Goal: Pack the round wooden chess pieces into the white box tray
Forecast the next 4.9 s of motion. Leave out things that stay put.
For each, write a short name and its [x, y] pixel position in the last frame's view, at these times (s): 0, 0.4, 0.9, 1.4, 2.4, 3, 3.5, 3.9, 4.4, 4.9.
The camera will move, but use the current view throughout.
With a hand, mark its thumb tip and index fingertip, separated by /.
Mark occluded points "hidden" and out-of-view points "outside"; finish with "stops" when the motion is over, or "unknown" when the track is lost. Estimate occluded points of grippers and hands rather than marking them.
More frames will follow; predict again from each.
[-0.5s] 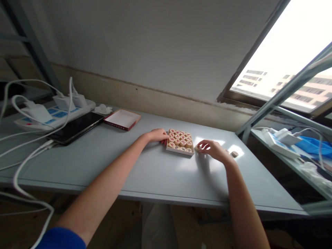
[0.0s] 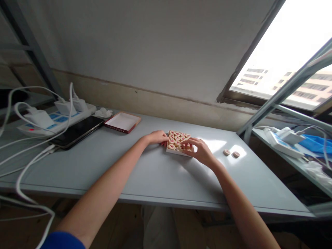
round wooden chess piece: [226, 153] [226, 153] [226, 153] [226, 153] hidden [197, 144] [185, 147] stops
round wooden chess piece: [236, 154] [236, 154] [236, 154] [236, 154] [236, 154] [236, 154] [236, 154] [236, 154] [236, 154] [197, 145]

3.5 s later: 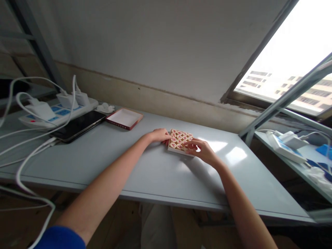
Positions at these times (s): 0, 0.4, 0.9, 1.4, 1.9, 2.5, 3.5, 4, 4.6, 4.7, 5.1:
round wooden chess piece: [239, 156] [239, 156] [239, 156] [199, 145] [193, 148] stops
red printed box lid: [124, 118] [124, 118] [124, 118] [124, 118] [124, 118] [124, 118] [124, 118] [124, 118] [124, 118] [124, 118] [164, 109]
left hand: [170, 139]/[166, 144] [170, 139]/[167, 145] [169, 141]/[167, 146] [169, 145]/[167, 149] [169, 145]/[167, 150] [169, 144]/[167, 150] [169, 144]/[167, 150] [169, 144]/[167, 150] [162, 136]/[161, 139] [149, 123]/[149, 118] [166, 114]/[165, 116]
right hand: [186, 151]/[184, 146] [189, 148]/[188, 147] [203, 143]/[202, 140] [197, 144]/[196, 143] [193, 150]/[191, 146] [193, 151]/[190, 147] [195, 146]/[196, 148] [194, 145]/[195, 148] [197, 143]/[197, 147] [196, 143]/[196, 147] [202, 137]/[200, 136]

